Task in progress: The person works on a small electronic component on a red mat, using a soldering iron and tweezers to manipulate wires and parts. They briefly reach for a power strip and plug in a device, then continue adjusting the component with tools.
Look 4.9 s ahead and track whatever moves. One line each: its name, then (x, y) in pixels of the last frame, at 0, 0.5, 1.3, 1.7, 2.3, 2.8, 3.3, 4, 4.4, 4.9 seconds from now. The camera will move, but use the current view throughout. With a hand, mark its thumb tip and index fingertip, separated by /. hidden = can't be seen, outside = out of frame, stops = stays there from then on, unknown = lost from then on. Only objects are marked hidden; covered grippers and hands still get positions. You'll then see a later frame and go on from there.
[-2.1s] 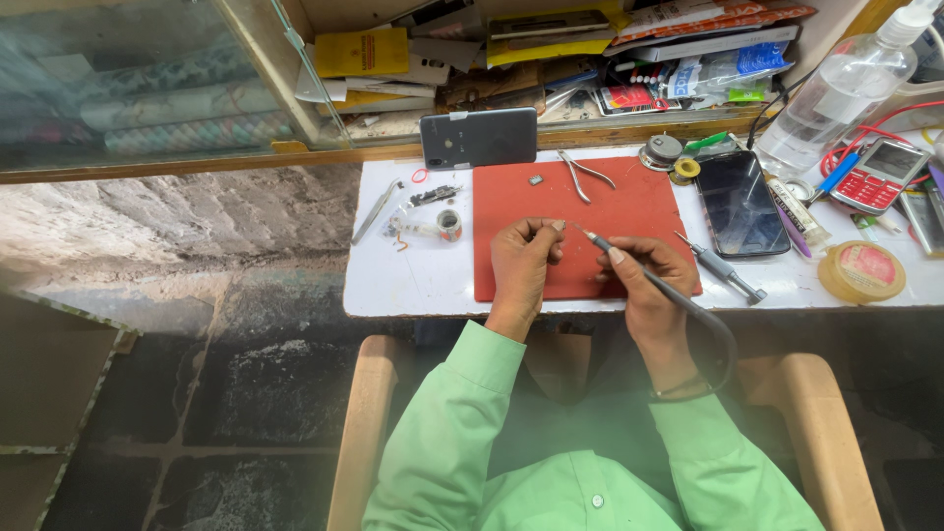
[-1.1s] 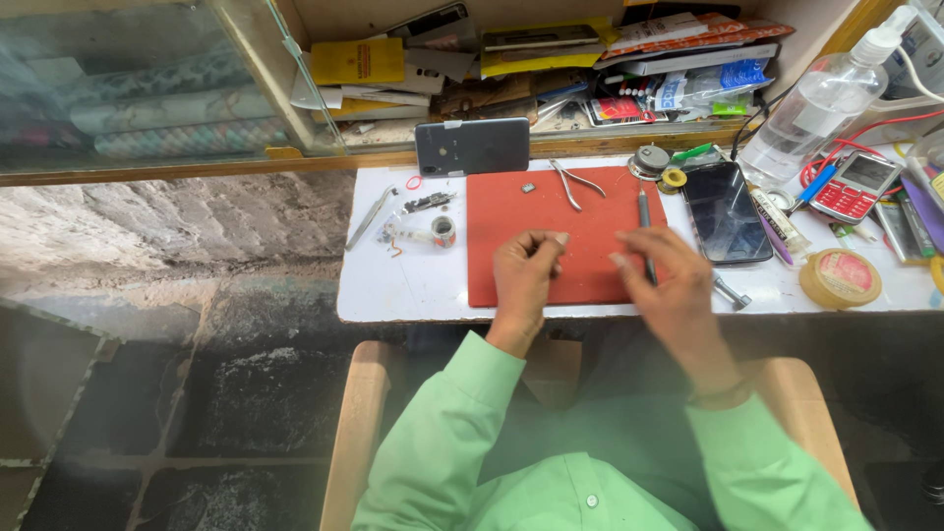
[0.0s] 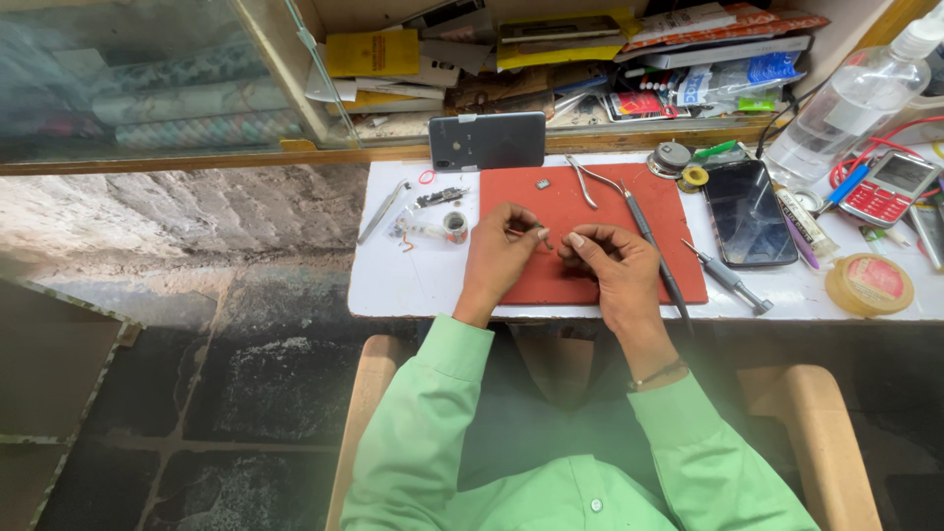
left hand: (543, 230)/(533, 221) (544, 214)/(533, 206) stops

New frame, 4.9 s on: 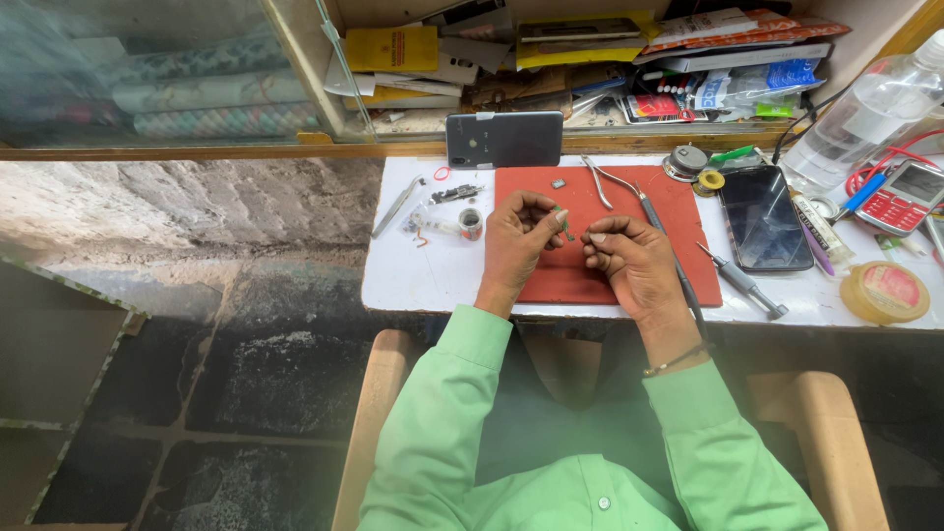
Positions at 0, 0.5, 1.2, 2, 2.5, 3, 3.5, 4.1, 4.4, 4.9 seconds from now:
right hand: (600, 236)/(597, 227) (599, 236)/(591, 223) (590, 230)/(584, 233) (580, 227)/(576, 236) (582, 226)/(577, 234) (587, 225)/(580, 234) (585, 229)/(579, 238) stops

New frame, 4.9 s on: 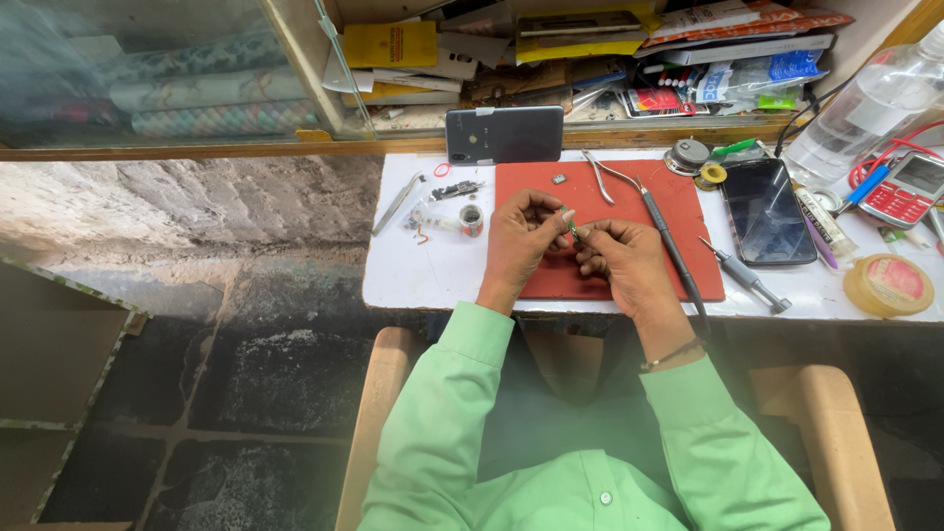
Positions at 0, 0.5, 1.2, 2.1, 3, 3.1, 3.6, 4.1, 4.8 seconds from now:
small green circuit board: (571, 226) (572, 226) (572, 226) (573, 226) (573, 226) (573, 226) (574, 227) (573, 225) (534, 201)
left hand: (568, 212)/(559, 206) (567, 213)/(560, 207) (569, 214)/(560, 207) (569, 214)/(560, 208) (570, 213)/(561, 208) (569, 213)/(560, 208) (570, 214)/(562, 209) (568, 211)/(559, 207) (522, 188)/(515, 186)
right hand: (587, 229)/(579, 235) (588, 229)/(580, 235) (589, 228)/(581, 234) (586, 228)/(579, 234) (589, 229)/(580, 233) (590, 228)/(582, 233) (589, 229)/(580, 233) (588, 230)/(578, 230) (546, 246)/(549, 239)

